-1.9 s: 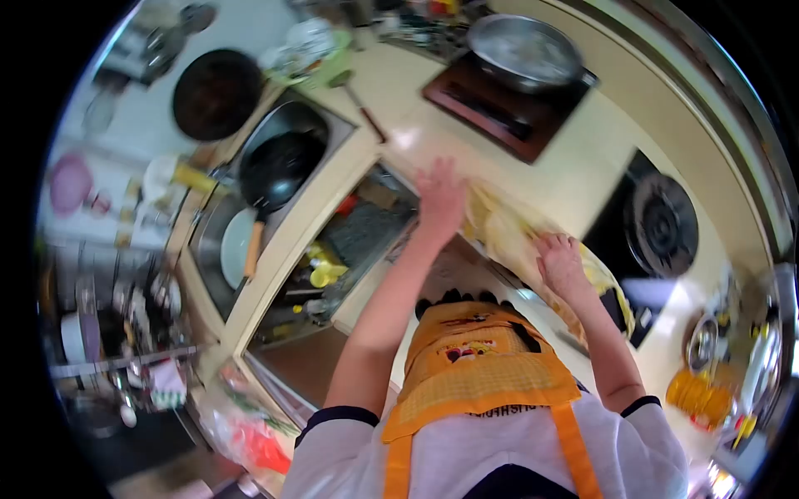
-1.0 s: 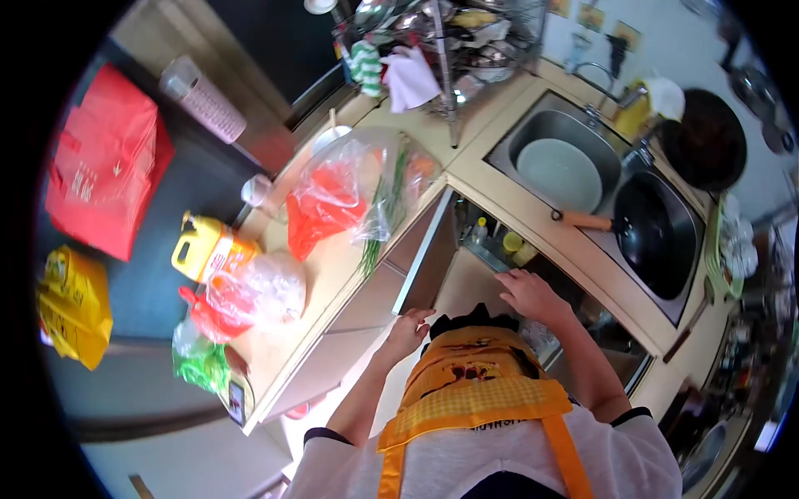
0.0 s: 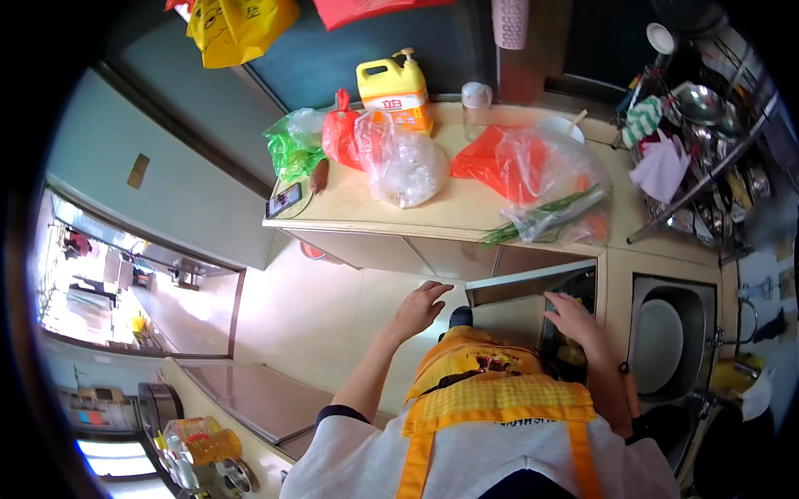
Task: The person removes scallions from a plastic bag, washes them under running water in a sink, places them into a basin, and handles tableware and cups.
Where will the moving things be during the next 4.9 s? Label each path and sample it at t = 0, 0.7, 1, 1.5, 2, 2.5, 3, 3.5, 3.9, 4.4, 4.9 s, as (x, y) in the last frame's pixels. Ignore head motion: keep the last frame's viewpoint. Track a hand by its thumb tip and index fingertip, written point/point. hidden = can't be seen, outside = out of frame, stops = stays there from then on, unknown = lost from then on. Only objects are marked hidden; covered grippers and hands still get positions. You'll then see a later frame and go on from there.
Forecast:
bunch of green scallions: (539, 216) (539, 216) (539, 216) (539, 216) (539, 216) (539, 216) (539, 216) (539, 216) (551, 228) (558, 220) (553, 211)
clear plastic vegetable bag: (556, 185) (556, 185) (556, 185) (556, 185) (556, 185) (556, 187) (567, 196) (568, 180) (567, 189) (569, 190) (572, 179)
left hand: (442, 303)/(450, 286) (484, 269)/(500, 259) (525, 285)/(545, 286) (560, 322)/(578, 330) (519, 283)/(536, 278) (540, 230)/(552, 232) (582, 219)/(585, 203) (592, 174)/(586, 165) (578, 215)/(578, 199) (579, 208)/(586, 201) (582, 179)/(585, 174)
right hand: (548, 313)/(549, 293) (566, 306)/(573, 292) (580, 360)/(581, 358) (571, 391)/(576, 391) (577, 330)/(583, 319) (575, 239)/(577, 229) (591, 255)/(595, 242) (613, 239)/(619, 218) (623, 239)/(623, 225) (603, 232)/(604, 200) (628, 208)/(625, 190)

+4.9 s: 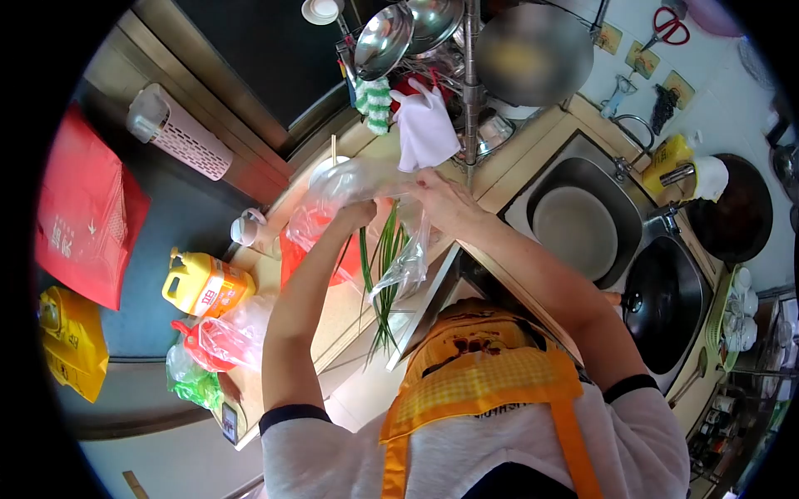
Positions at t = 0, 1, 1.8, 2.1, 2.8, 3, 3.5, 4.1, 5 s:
bunch of green scallions: (381, 256) (381, 259) (334, 296) (296, 273) (547, 200) (588, 199) (594, 183) (586, 193) (664, 217)
clear plastic vegetable bag: (370, 212) (374, 215) (362, 225) (361, 233) (391, 222) (391, 222) (375, 224) (383, 211) (389, 218)
left hand: (378, 200)/(377, 192) (392, 216)/(389, 199) (355, 266)/(363, 277) (297, 267)/(315, 264) (445, 275)/(449, 282) (419, 287)/(421, 296) (366, 293)/(365, 258) (341, 220)/(339, 202) (480, 257)/(487, 239)
right hand: (422, 207)/(406, 194) (434, 211)/(410, 192) (414, 212)/(399, 186) (401, 233)/(385, 209) (645, 152)/(628, 136) (677, 162)/(666, 152) (679, 168)/(672, 165) (665, 179)/(655, 168) (675, 208)/(652, 201)

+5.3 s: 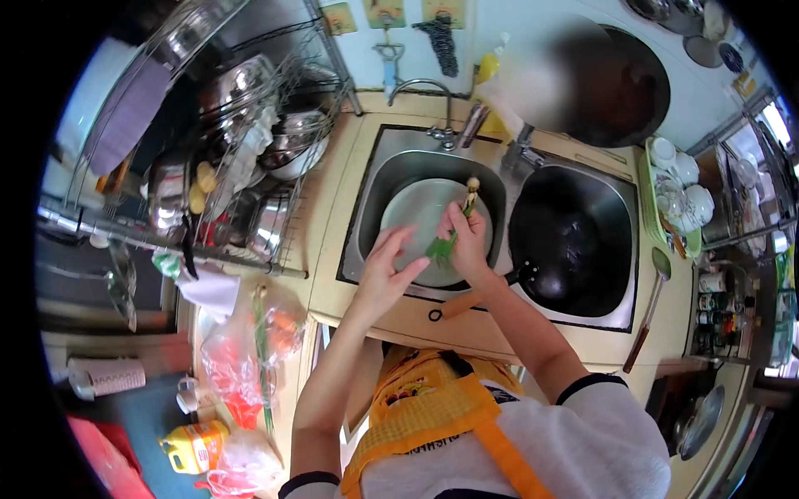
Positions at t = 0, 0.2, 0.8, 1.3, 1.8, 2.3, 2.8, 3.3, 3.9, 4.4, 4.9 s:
bunch of green scallions: (454, 227) (457, 219) (427, 212) (439, 208) (435, 204) (427, 210) (426, 215) (418, 217) (418, 220) (428, 219) (432, 216)
left hand: (421, 262)/(418, 227) (460, 236)/(458, 204) (432, 194)/(436, 194) (447, 191)/(450, 187) (435, 189)/(438, 185) (430, 190)/(435, 190) (428, 196)/(433, 196) (417, 199)/(421, 200) (410, 196)/(414, 202) (427, 200)/(432, 207) (432, 204)/(435, 209)
right hand: (452, 208)/(443, 221) (457, 212)/(451, 217) (536, 176)/(536, 171) (539, 185)/(537, 177) (431, 165)/(426, 174) (429, 161)/(426, 163) (427, 164)/(427, 166) (426, 173)/(426, 172) (444, 168)/(444, 171) (430, 171)/(431, 178) (437, 160)/(436, 169)

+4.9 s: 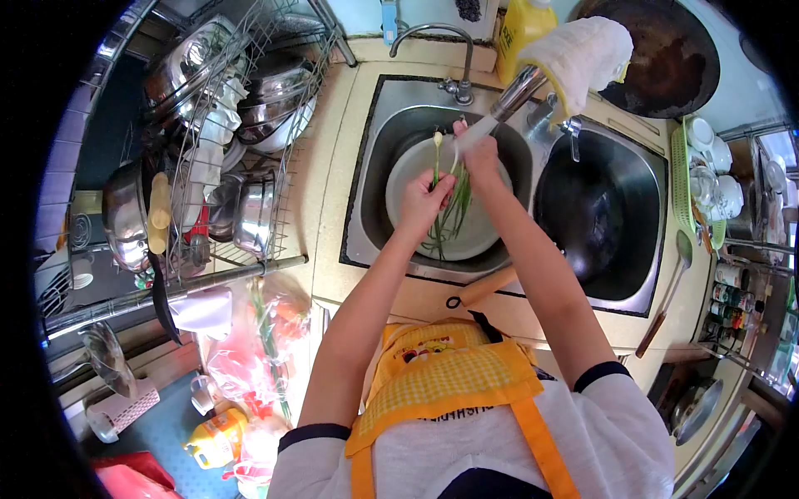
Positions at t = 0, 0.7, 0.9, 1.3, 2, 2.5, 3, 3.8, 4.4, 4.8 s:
bunch of green scallions: (451, 193) (454, 194) (461, 192) (461, 187) (461, 185) (460, 192) (465, 195) (463, 186) (447, 176) (430, 179)
left hand: (450, 179)/(453, 184) (439, 165)/(442, 169) (438, 169)/(443, 172) (447, 181)/(452, 179) (445, 166)/(447, 159) (433, 141)/(433, 144) (424, 137)/(429, 139) (453, 156)/(450, 145) (450, 160)/(455, 158) (442, 161)/(443, 161)
right hand: (457, 124)/(454, 135) (440, 150)/(440, 151) (435, 149)/(434, 139) (457, 124)/(456, 136) (452, 129)/(450, 134) (445, 158)/(444, 161) (449, 168)/(447, 176) (468, 142)/(459, 138) (449, 135)/(439, 129) (456, 140)/(452, 137)

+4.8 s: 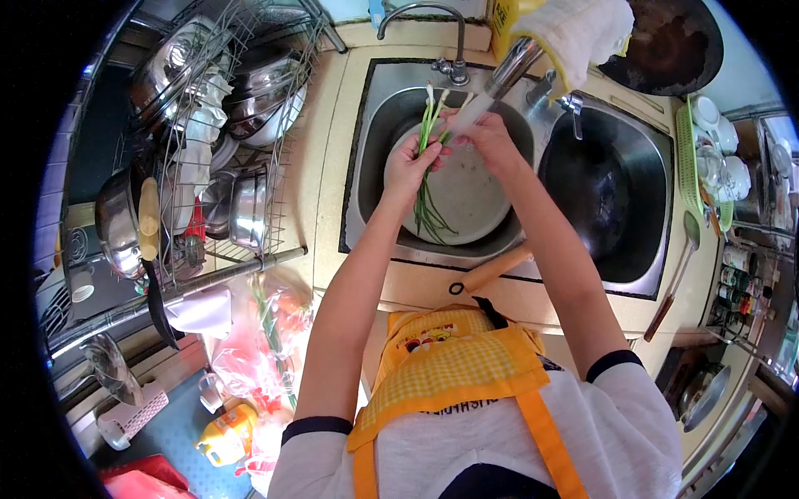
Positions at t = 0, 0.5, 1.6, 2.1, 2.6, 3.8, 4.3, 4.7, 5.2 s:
left hand: (438, 143)/(439, 143) (431, 148)/(431, 146) (440, 162)/(442, 160) (433, 169)/(434, 166) (435, 166)/(434, 167) (429, 165)/(427, 166) (444, 165)/(444, 160) (444, 166)/(444, 164) (431, 156)/(434, 153)
right hand: (451, 120)/(447, 118) (471, 107)/(465, 105) (454, 118)/(453, 121) (469, 145)/(471, 143) (463, 134)/(466, 128) (456, 129)/(449, 120) (450, 117)/(447, 121) (463, 105)/(459, 107) (441, 159)/(439, 155)

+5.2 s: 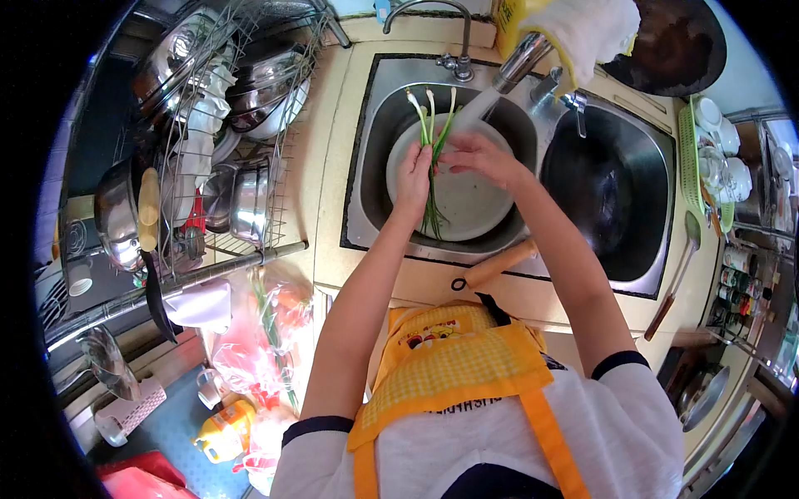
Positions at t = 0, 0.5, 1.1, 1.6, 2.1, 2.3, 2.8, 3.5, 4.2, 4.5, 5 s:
bunch of green scallions: (432, 160) (468, 170) (479, 182) (487, 181) (482, 180) (486, 179) (481, 177) stops
left hand: (435, 150)/(438, 148) (441, 147)/(444, 148) (452, 121)/(457, 116) (458, 131)/(458, 123) (451, 138)/(447, 133) (450, 139)/(447, 137) (456, 132)/(457, 125) (439, 129)/(439, 140) (443, 135)/(444, 140) (452, 132)/(446, 118) (452, 109)/(452, 124)
right hand: (446, 154)/(443, 150) (466, 129)/(454, 131) (465, 132)/(460, 140) (470, 132)/(471, 139) (457, 134)/(464, 141) (466, 134)/(469, 143) (464, 127)/(461, 138) (459, 129)/(456, 137) (464, 126)/(464, 127) (465, 125)/(463, 133) (460, 130)/(459, 137)

